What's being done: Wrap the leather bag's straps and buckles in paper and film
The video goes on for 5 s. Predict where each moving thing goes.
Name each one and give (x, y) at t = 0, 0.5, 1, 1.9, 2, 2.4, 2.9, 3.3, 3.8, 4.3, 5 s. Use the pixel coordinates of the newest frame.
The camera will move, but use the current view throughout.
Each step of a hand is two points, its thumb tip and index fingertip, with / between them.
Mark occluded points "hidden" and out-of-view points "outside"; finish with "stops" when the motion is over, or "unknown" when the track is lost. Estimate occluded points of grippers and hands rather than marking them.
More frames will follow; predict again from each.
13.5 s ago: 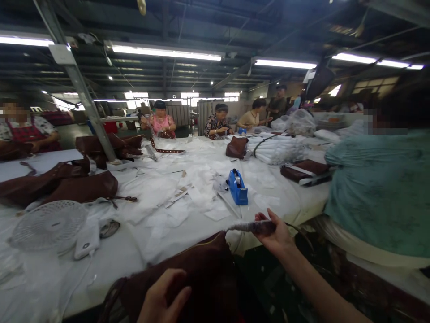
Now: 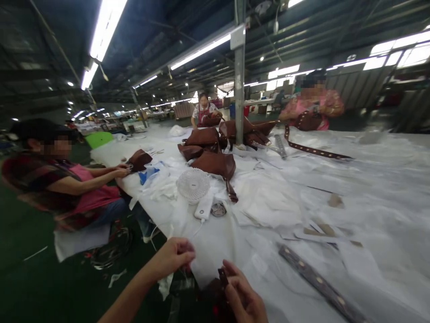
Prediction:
brown leather bag with studded strap and buckle: (215, 301) hidden hidden outside outside outside outside outside outside outside outside
small translucent wrapping piece: (204, 262) (200, 278) (201, 284) (197, 271) (197, 271) (199, 272) (203, 272) (208, 273) (215, 291) (218, 291) (208, 286)
left hand: (197, 253)/(196, 255) (201, 268)/(201, 269) (212, 295)/(216, 300) (194, 265)/(195, 278) (195, 264)/(196, 278) (197, 265)/(199, 281) (209, 283)/(207, 289) (217, 279)/(216, 285) (220, 310)/(228, 313) (225, 309)/(224, 291) (217, 293)/(212, 305)

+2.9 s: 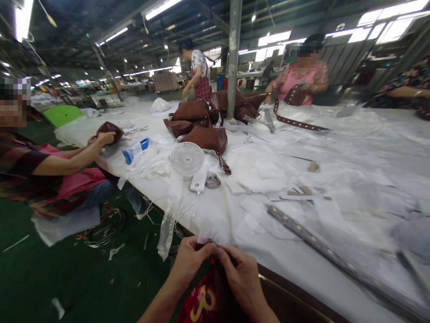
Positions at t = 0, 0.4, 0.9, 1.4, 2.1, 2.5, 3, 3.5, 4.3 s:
brown leather bag with studded strap and buckle: (274, 301) (283, 307) (275, 311) (301, 318) outside (279, 310) (256, 274) (274, 305) outside
small translucent wrapping piece: (209, 234) (213, 234) (221, 247) (222, 247) (213, 244) (214, 248) (212, 256) (215, 259) (217, 243)
left hand: (216, 242)/(213, 247) (223, 238)/(221, 243) (226, 261)/(233, 261) (230, 259)/(227, 246) (222, 249)/(218, 258) (219, 251)/(214, 258) (221, 249)/(215, 257) (214, 248)/(213, 260) (220, 233)/(214, 234)
right hand: (219, 248)/(213, 245) (227, 251)/(223, 251) (230, 246)/(227, 228) (226, 256)/(231, 261) (227, 251)/(222, 252) (227, 254)/(219, 250) (221, 266)/(214, 252) (225, 263)/(217, 254) (237, 256)/(229, 251)

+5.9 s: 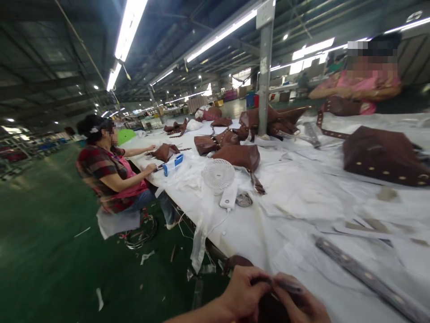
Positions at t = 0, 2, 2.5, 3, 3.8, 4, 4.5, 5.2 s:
brown leather bag with studded strap and buckle: (269, 307) hidden hidden hidden outside outside outside outside
small translucent wrapping piece: (286, 286) hidden hidden hidden (287, 284) (284, 282) (292, 288) (278, 270)

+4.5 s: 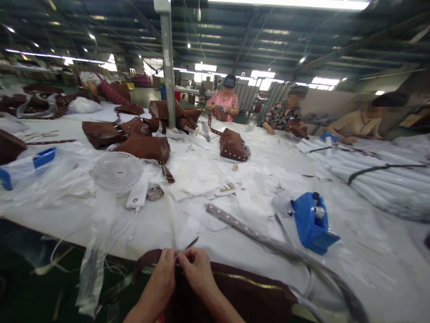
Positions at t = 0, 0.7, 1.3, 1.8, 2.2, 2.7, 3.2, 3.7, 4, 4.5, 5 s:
brown leather bag with studded strap and buckle: (232, 296) (224, 306) (224, 308) (227, 307) (226, 304) (214, 296) (226, 292) (234, 268) (226, 249) (210, 247) (226, 257)
small translucent wrapping piece: (189, 246) (178, 239) (177, 241) (179, 241) (190, 243) (189, 251) (191, 247) (195, 242) (197, 239) (201, 240) (200, 245)
white wrapping paper sheet: hidden hidden hidden (242, 198) (242, 198) (242, 198) (242, 198) (247, 195) (244, 197) (256, 189) (259, 187)
left hand: (172, 259)/(178, 260) (172, 248)/(172, 256) (169, 253)/(168, 246) (171, 256)/(166, 242) (154, 261)/(154, 257) (136, 245)/(137, 241) (189, 260)/(197, 233) (213, 233)/(214, 235) (207, 213)/(204, 215) (212, 206)/(211, 212) (209, 208)/(206, 213)
right hand: (179, 253)/(178, 262) (179, 249)/(180, 245) (175, 249)/(179, 238) (173, 253)/(175, 241) (182, 237)/(180, 232) (182, 243)/(186, 231) (208, 233)/(208, 220) (252, 198)/(252, 202) (250, 197)/(250, 200) (261, 169)/(259, 176) (271, 166)/(270, 165)

